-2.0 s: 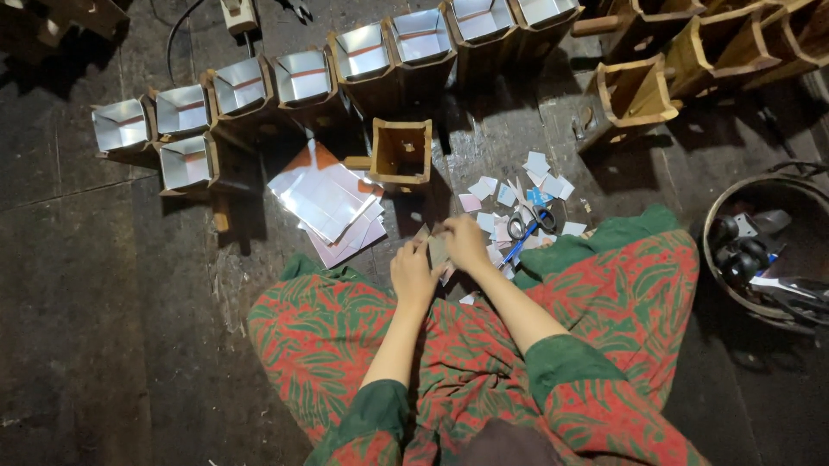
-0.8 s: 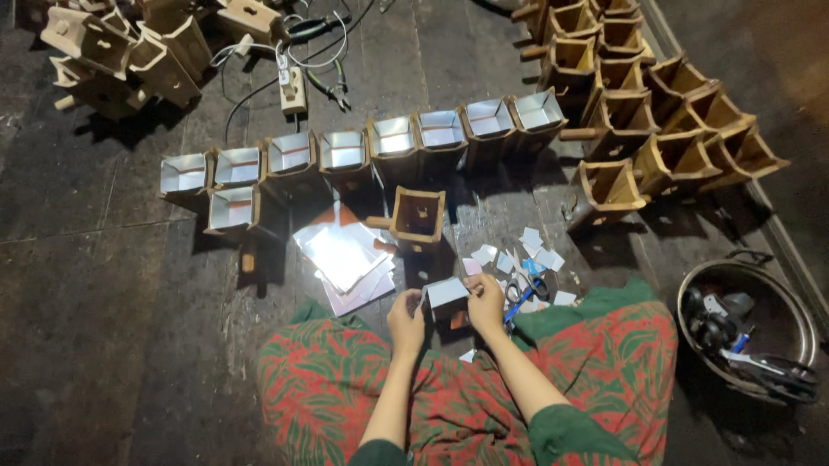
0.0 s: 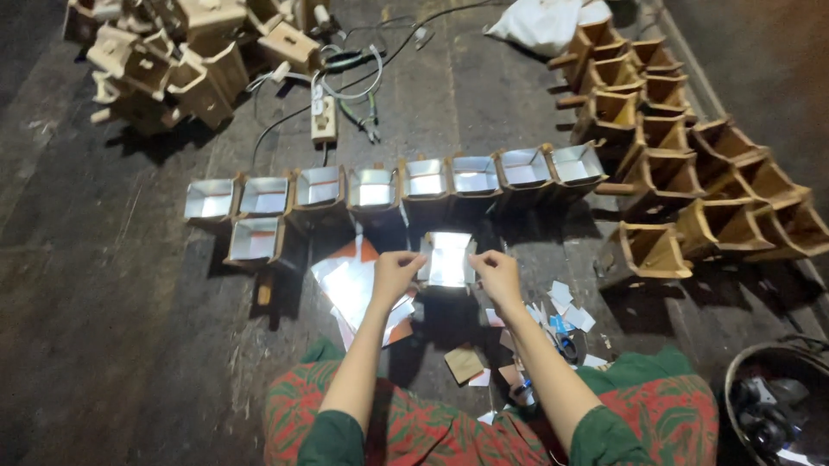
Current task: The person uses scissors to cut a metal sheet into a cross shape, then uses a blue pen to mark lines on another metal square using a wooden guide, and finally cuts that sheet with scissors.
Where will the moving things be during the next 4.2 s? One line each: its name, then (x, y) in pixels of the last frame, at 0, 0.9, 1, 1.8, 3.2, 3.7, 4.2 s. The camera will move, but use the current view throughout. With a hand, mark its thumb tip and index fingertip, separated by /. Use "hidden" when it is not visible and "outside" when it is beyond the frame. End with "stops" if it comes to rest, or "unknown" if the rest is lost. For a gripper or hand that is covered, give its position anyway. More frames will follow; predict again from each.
wooden box mug with peg handle: (448, 269) (427, 276) (399, 275) (151, 258) (186, 247) stops
folded metal tray liner: (448, 259) (407, 269) (357, 271) (127, 256) (183, 245) stops
wooden box mug with peg handle: (642, 255) (642, 255) (642, 255) (642, 255) (642, 255) (642, 255) (625, 226)
left hand: (426, 256)/(423, 254) (402, 275)/(402, 281) (373, 292)/(376, 296) (158, 282)/(152, 281) (351, 357)/(345, 346) stops
right hand: (471, 257)/(471, 262) (624, 327)/(620, 320) (641, 326)/(639, 320) (604, 326)/(600, 320) (477, 385)/(474, 373) (472, 365)/(467, 367) (599, 271)/(593, 248)

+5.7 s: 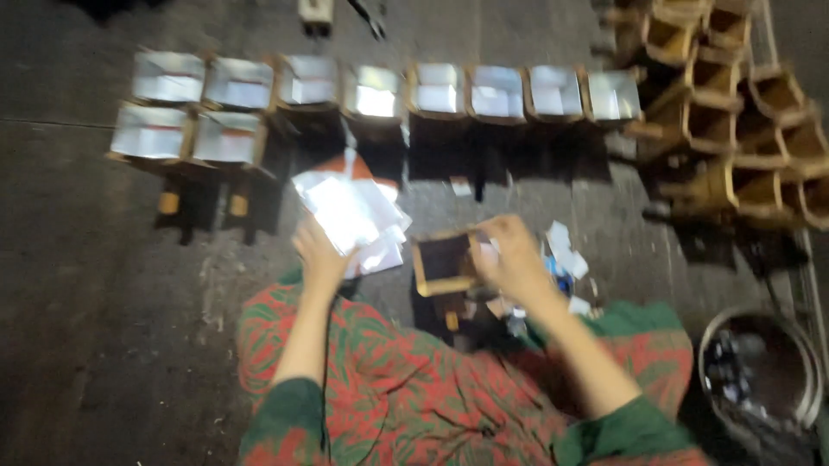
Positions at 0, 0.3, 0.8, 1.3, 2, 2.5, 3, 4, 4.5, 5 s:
wooden box mug with peg handle: (448, 268) (486, 270) stops
square metal sheet: (347, 211) (372, 238) (387, 242) (394, 240) (507, 325) (490, 346) (504, 339) (506, 329) stops
blue pencil: (558, 312) (558, 312) (558, 312) (566, 323) (593, 286) (625, 243) (576, 209) (631, 163) (573, 179) (569, 179)
left hand: (356, 246)/(313, 220) (379, 265)/(332, 214) (392, 260)/(350, 224) (371, 242)/(354, 228) (454, 294)/(438, 270) (451, 301)/(442, 292) (461, 307)/(449, 285) (464, 300)/(456, 288) stops
right hand: (476, 252)/(476, 229) (583, 337)/(571, 323) (592, 340)/(590, 337) (592, 335)/(589, 334) (558, 336)/(559, 341) (582, 289)/(579, 300) (532, 285)/(544, 293) (678, 232)/(626, 250) (540, 272)/(538, 265) (538, 273)/(541, 275)

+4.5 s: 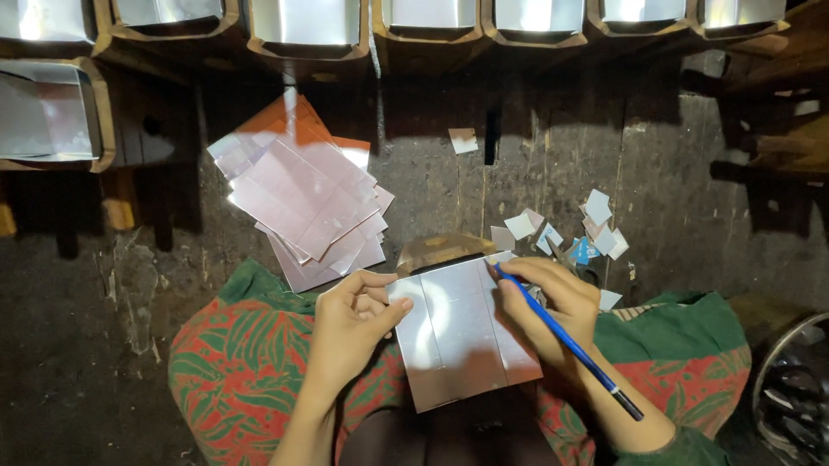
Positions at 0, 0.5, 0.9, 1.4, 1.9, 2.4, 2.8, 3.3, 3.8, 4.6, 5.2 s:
square metal sheet: (464, 331) (465, 333) (460, 332) (446, 330) (445, 333) (446, 335) (448, 336) (450, 335) (444, 321) (454, 353) (459, 354)
blue pencil: (567, 340) (573, 335) (574, 330) (495, 339) (488, 331) (491, 334) (514, 339) (516, 350) (570, 362) (567, 328) (576, 330)
left hand: (409, 302)/(397, 285) (407, 303)/(395, 287) (401, 303)/(390, 283) (397, 300)/(384, 278) (397, 301)/(387, 279) (395, 302)/(385, 280) (397, 304)/(387, 284) (396, 303)/(383, 278) (407, 276)/(401, 250) (423, 331)/(410, 296) (419, 322)/(412, 297)
right hand: (505, 279)/(503, 269) (503, 275)/(507, 279) (496, 270)/(506, 282) (433, 302)/(431, 297) (425, 298)/(424, 298) (423, 299)/(425, 301) (445, 300)/(450, 310) (453, 306)/(458, 317) (498, 357)/(504, 348) (503, 300)/(522, 306) (503, 305)/(518, 314)

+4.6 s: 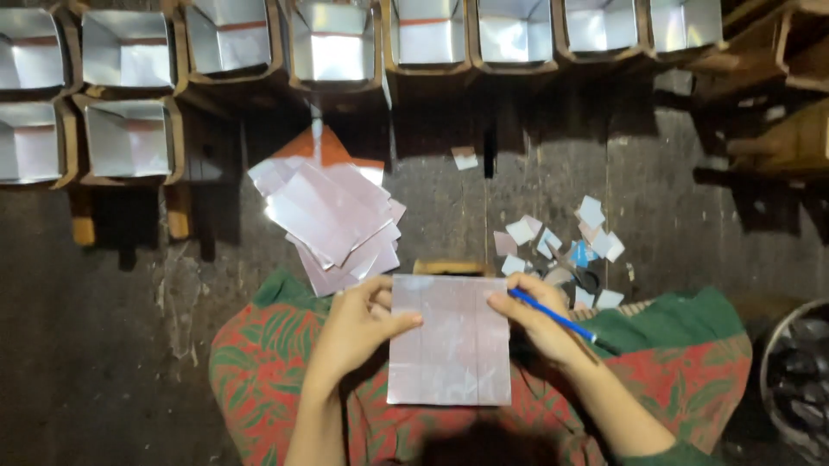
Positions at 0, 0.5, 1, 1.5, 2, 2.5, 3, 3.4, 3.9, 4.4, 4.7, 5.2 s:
wooden box mug with peg handle: (451, 268) (451, 268) (451, 268) (451, 268) (451, 268) (451, 268) (451, 268) (451, 268) (451, 268) (451, 268) (452, 297) (427, 271)
square metal sheet: (449, 339) (453, 338) (456, 335) (455, 333) (454, 330) (449, 335) (449, 337) (447, 340) (447, 339) (434, 236) (508, 186) (490, 270)
blue pencil: (554, 317) (561, 313) (564, 311) (626, 285) (563, 341) (557, 342) (510, 337) (490, 331) (494, 317) (591, 287) (645, 286) (650, 275)
left hand: (420, 316)/(409, 287) (416, 308)/(410, 289) (421, 305)/(412, 287) (421, 305)/(410, 287) (420, 303)/(411, 284) (410, 308)/(402, 281) (409, 309)/(400, 284) (412, 312)/(403, 284) (411, 310)/(404, 283) (382, 249)/(356, 232) (444, 274)/(432, 242) (425, 302)/(409, 275)
right hand: (494, 293)/(512, 298) (493, 295)/(508, 303) (498, 293)/(514, 302) (606, 240)/(592, 227) (502, 288)/(505, 280) (486, 286)/(498, 299) (446, 296)/(450, 293) (425, 290)/(434, 290) (435, 287)/(444, 292) (520, 244)/(516, 245) (585, 218)/(580, 223) (560, 233)/(554, 242)

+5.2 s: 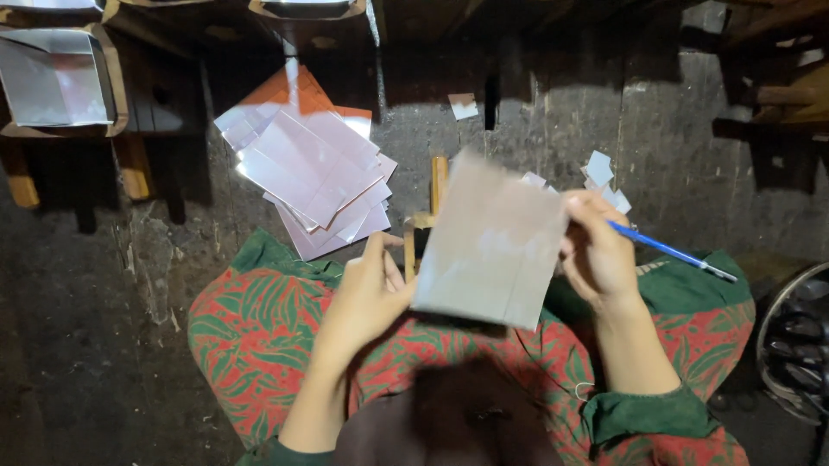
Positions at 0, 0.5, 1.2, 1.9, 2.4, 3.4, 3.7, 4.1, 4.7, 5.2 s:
wooden box mug with peg handle: (421, 243) (453, 227) (453, 227) (453, 227) (453, 227) (453, 227) (453, 227) (453, 227) (436, 286) (421, 290)
square metal sheet: (490, 242) (459, 301) (460, 301) (462, 305) (456, 304) (445, 309) (449, 308) (442, 234) (594, 167) (506, 276)
blue pencil: (667, 250) (604, 273) (591, 332) (569, 320) (599, 288) (494, 292) (500, 283) (606, 299) (731, 307) (677, 273)
left hand: (419, 279)/(402, 249) (408, 274)/(403, 249) (410, 272)/(402, 248) (411, 272)/(403, 250) (407, 273)/(399, 251) (401, 275)/(395, 252) (404, 274)/(396, 251) (369, 246)/(353, 233) (414, 269)/(386, 237) (411, 312)/(375, 255)
right hand: (569, 202)/(562, 211) (517, 234)/(505, 242) (542, 260)/(549, 248) (500, 244)/(507, 253) (511, 239)/(518, 250) (426, 261)/(427, 275) (438, 256)/(439, 262) (521, 267)/(517, 255) (685, 212)/(696, 217) (586, 236)/(585, 237)

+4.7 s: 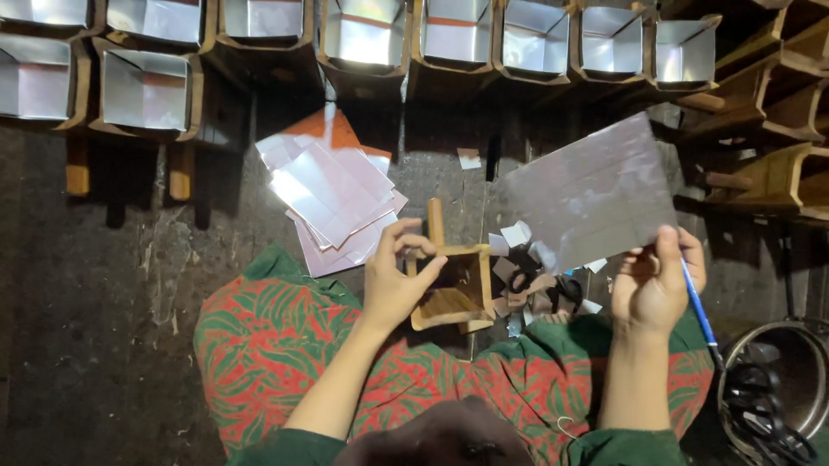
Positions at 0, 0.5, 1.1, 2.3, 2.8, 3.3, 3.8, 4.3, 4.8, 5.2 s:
wooden box mug with peg handle: (451, 285) (436, 290) (449, 265) stops
square metal sheet: (589, 194) (512, 281) (472, 329) (458, 333) (457, 334) (456, 334) (454, 335) (449, 337) stops
blue pencil: (700, 311) (656, 282) (557, 292) (551, 308) (599, 331) (563, 339) (564, 331) (549, 318) (494, 322) (534, 298)
left hand: (441, 258)/(420, 228) (431, 300)/(403, 248) (420, 312)/(416, 286) (412, 293)/(412, 273) (411, 292)/(411, 274) (413, 291)/(411, 274) (410, 292)/(409, 276) stops
right hand: (661, 233)/(669, 238) (582, 249)/(581, 251) (509, 261)/(506, 262) (510, 278)/(512, 275) (557, 270)/(540, 259) (505, 292)/(505, 289) (503, 288)/(506, 292) (481, 291)/(482, 293) (434, 287)/(436, 285) (481, 266)/(480, 270)

